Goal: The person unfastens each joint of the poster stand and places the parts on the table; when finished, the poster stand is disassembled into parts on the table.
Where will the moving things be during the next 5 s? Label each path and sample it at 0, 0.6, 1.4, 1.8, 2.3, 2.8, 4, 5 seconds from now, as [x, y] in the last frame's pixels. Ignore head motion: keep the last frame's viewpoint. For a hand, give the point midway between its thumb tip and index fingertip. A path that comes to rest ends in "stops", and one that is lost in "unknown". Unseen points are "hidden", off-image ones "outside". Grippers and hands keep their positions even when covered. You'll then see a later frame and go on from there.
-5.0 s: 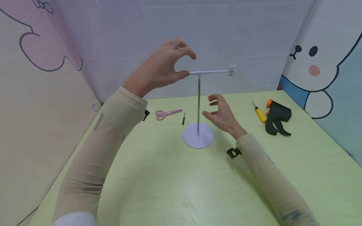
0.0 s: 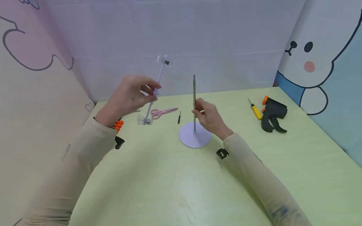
white crossbar with clear clips: [156, 91] [156, 101] [160, 116] [159, 120] [156, 126] [159, 129] [158, 135] [158, 136]
left hand: [158, 95] [156, 104] [160, 120] [160, 125] [159, 130] [158, 132] [156, 139] [156, 139]

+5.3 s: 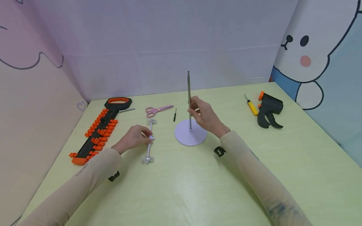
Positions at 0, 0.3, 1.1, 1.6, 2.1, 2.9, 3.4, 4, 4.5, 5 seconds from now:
white crossbar with clear clips: [150, 137] [150, 138] [152, 128] stops
left hand: [152, 138] [151, 138] [153, 130] [169, 130] [181, 129] [186, 133] [187, 134] stops

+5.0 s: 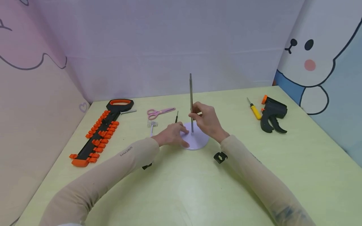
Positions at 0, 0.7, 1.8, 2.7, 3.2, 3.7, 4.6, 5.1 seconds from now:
metal stand pole: [192, 103] [192, 103] [192, 103] [198, 92] [202, 95] [205, 102] [212, 113] [218, 120]
right hand: [189, 113] [188, 113] [189, 112] [194, 102] [198, 103] [201, 108] [209, 115] [215, 120]

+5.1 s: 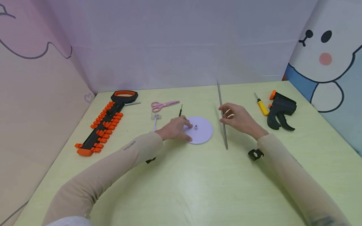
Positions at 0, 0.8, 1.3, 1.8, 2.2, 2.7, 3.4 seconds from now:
metal stand pole: [222, 116] [229, 123] [231, 128] [231, 130] [232, 132] [234, 135] hidden
right hand: [219, 116] [225, 123] [226, 127] [227, 130] [228, 132] [229, 134] unknown

